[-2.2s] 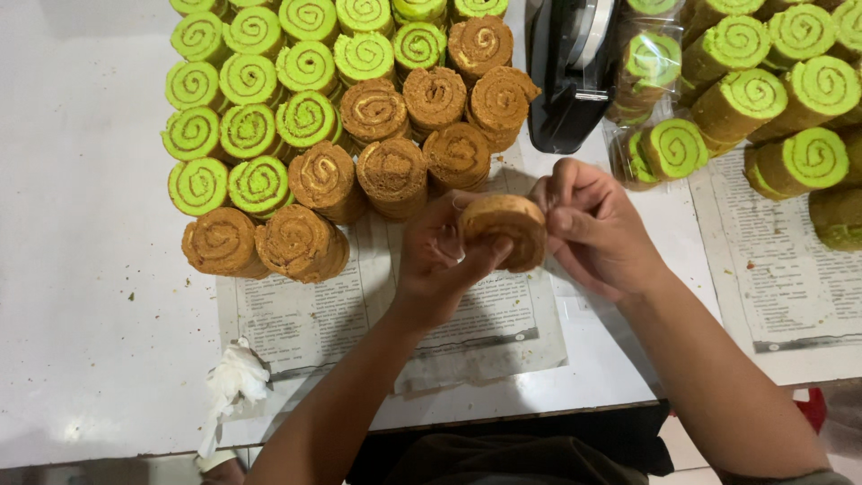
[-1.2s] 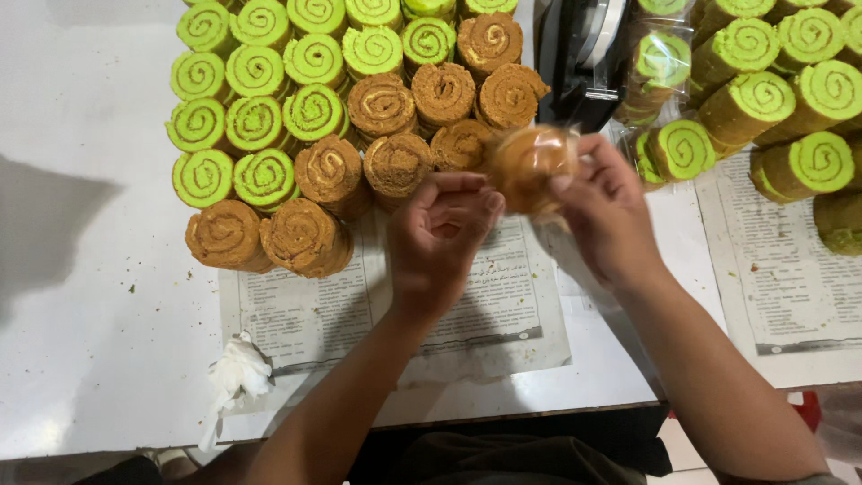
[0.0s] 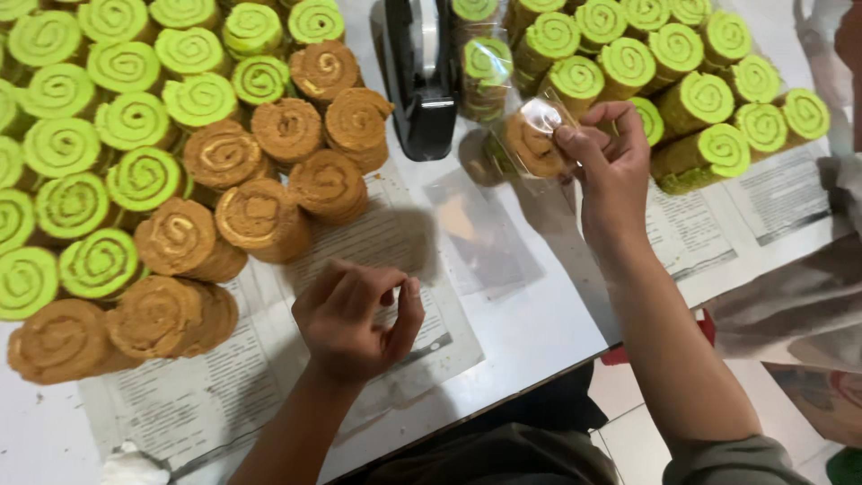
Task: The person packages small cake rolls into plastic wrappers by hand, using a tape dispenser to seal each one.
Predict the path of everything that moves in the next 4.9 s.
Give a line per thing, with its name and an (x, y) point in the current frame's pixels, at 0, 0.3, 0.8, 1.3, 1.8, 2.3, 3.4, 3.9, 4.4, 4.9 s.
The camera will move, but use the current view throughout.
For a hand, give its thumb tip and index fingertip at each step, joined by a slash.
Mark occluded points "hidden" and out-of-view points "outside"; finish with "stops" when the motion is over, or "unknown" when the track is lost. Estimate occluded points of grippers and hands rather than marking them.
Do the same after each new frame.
wrapped brown cake roll slice: (537, 137) (506, 189) (519, 136) (555, 208) (541, 208) stops
brown cake roll slice: (325, 181) (325, 181) (325, 181) (325, 181) (325, 181) (325, 181) (325, 181) (325, 181) (332, 183) (382, 265)
clear plastic wrapper: hidden hidden hidden hidden hidden (480, 273) (362, 343) (370, 345) (365, 342) (393, 308)
left hand: (408, 279)/(406, 283) (451, 287)/(441, 262) (493, 335)/(477, 272) (476, 325)/(469, 293) (473, 317)/(469, 280) (464, 297)/(447, 271) (324, 306)/(371, 280) (325, 313)/(366, 291) (313, 306)/(356, 291) (311, 261)/(371, 258)
right hand: (556, 132)/(578, 124) (527, 181)/(546, 156) (542, 134)/(563, 115) (573, 205)/(588, 194) (541, 231)/(549, 220) (494, 290)/(482, 272) (348, 247)/(342, 182) (308, 224)/(299, 148) (323, 216)/(318, 164) (382, 295)/(358, 238)

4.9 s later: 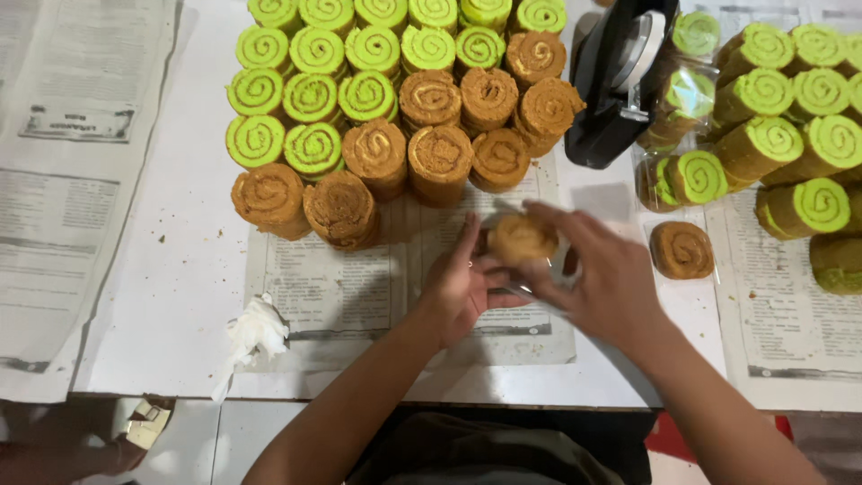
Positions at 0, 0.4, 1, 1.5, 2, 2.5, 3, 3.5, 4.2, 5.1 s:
brown cake roll slice: (521, 240) (537, 226) (542, 204) (522, 229) (510, 216) (519, 220) (526, 220) (526, 214) (528, 214) (548, 217)
clear plastic wrapper: (519, 280) (522, 272) (531, 223) (521, 221) (522, 215) (523, 202) (530, 193) (529, 185) (532, 190) (554, 200)
left hand: (471, 211)/(513, 231) (499, 178)/(546, 191) (498, 161)/(544, 165) (496, 159)/(542, 161) (518, 207)/(525, 143) (528, 217)/(541, 145) (541, 230)/(525, 134) (545, 221)/(503, 107) (546, 221)/(510, 106) (554, 215)/(551, 190)
right hand: (526, 262)/(527, 205) (546, 265)/(558, 182) (528, 237)/(553, 152) (520, 265)/(532, 181) (531, 312)/(519, 214) (537, 229)/(552, 218) (546, 222)/(555, 164) (545, 216)/(528, 172) (544, 223)/(538, 180) (579, 184)/(616, 113)

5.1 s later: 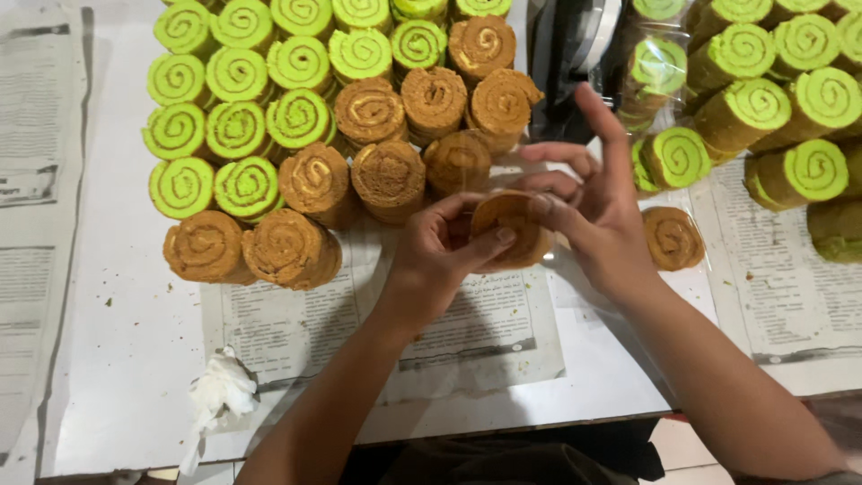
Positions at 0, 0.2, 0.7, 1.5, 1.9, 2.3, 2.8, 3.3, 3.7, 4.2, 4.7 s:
brown cake roll slice: (510, 230) (512, 234) (497, 223) (497, 212) (501, 205) (502, 199) (507, 215) (491, 199) (489, 198) (495, 207) (490, 208)
clear plastic wrapper: (508, 220) (514, 230) (499, 221) (497, 209) (501, 202) (502, 199) (507, 215) (491, 195) (489, 194) (497, 205) (491, 205)
left hand: (510, 237)/(507, 204) (514, 240)/(509, 213) (503, 225)/(496, 201) (507, 227)/(492, 188) (513, 232)/(501, 183) (508, 222)/(496, 177) (502, 224)/(492, 192) (485, 206)/(470, 179) (486, 206)/(467, 179) (507, 231)/(490, 196) (506, 232)/(485, 200)
right hand: (531, 202)/(563, 115) (533, 195)/(552, 130) (514, 218)/(511, 207) (520, 213)/(520, 200) (513, 212)/(526, 184) (520, 208)/(521, 198) (520, 214)/(527, 194) (514, 217)/(542, 154) (511, 214)/(541, 159) (525, 210)/(560, 160) (525, 208)/(548, 196)

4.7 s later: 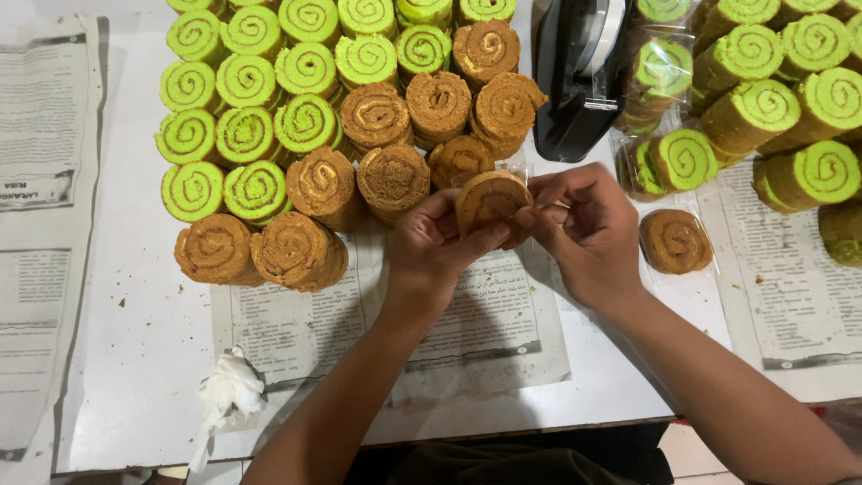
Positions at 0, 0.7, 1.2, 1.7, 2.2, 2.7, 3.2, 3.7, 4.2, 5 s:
brown cake roll slice: (494, 209) (472, 202) (483, 211) (484, 211) (488, 212) (485, 209) (492, 217) (500, 224) (505, 224) (517, 224)
clear plastic wrapper: (496, 206) (474, 199) (485, 208) (484, 208) (488, 209) (486, 206) (495, 217) (502, 224) (506, 224) (514, 224)
left hand: (510, 233)/(489, 201) (490, 218)/(464, 202) (497, 226)/(478, 213) (498, 224)/(483, 204) (510, 227)/(485, 210) (503, 227)/(480, 206) (514, 234)/(491, 204) (520, 244)/(500, 217) (522, 244)/(502, 219) (518, 244)/(509, 208)
right hand: (529, 209)/(553, 197) (569, 199)/(565, 190) (596, 74)/(630, 122) (612, 72)/(610, 105) (588, 136)/(588, 153) (588, 167)/(595, 171) (544, 233)/(554, 231) (522, 221)/(538, 229) (529, 227)/(554, 231) (548, 240)/(558, 248)

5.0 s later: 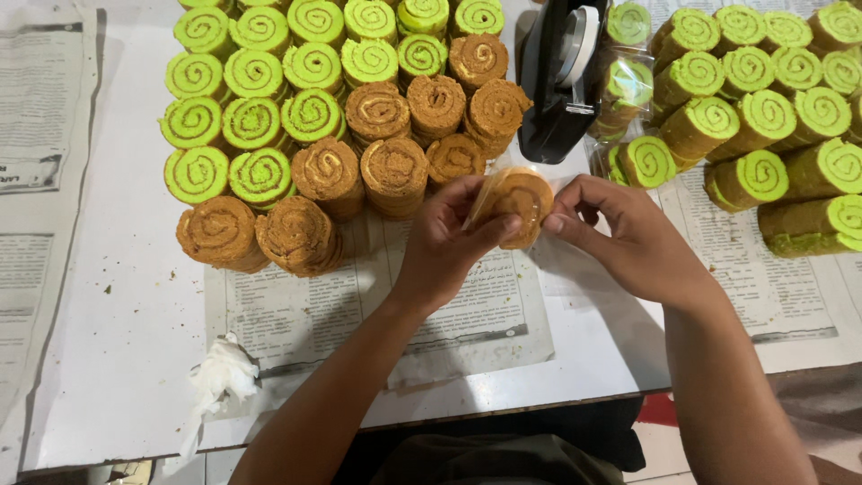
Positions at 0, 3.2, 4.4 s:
brown cake roll slice: (516, 206) (503, 217) (566, 206)
clear plastic wrapper: (513, 206) (506, 217) (566, 204)
right hand: (544, 220)/(552, 227) outside/(526, 468) (579, 209)/(582, 189)

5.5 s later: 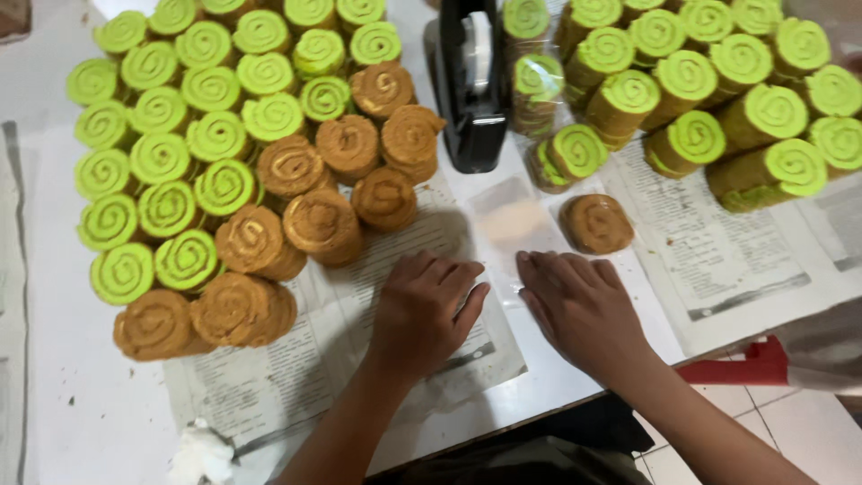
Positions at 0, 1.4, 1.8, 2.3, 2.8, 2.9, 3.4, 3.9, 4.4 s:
brown cake roll slice: (319, 221) (317, 215) (320, 216) (373, 294) (419, 254) (416, 259) (417, 250) (406, 251) (405, 251)
clear plastic wrapper: (519, 242) (371, 375) (372, 373) (388, 312) (417, 258) (406, 257) (397, 224) (394, 227) (390, 223)
left hand: (487, 285)/(484, 270) (317, 364)/(352, 329) (311, 354)/(355, 325) (280, 280)/(369, 256) (367, 216)/(420, 209) (370, 226)/(420, 211) (376, 247)/(411, 219) (391, 254)/(397, 216) (389, 254)/(394, 217)
right hand: (526, 293)/(528, 276) (301, 249)/(273, 195) (305, 251)/(277, 194) (351, 344)/(319, 265) (409, 298)/(389, 221) (411, 297)/(388, 226) (406, 285)/(394, 222) (396, 292)/(381, 222) (401, 292)/(384, 220)

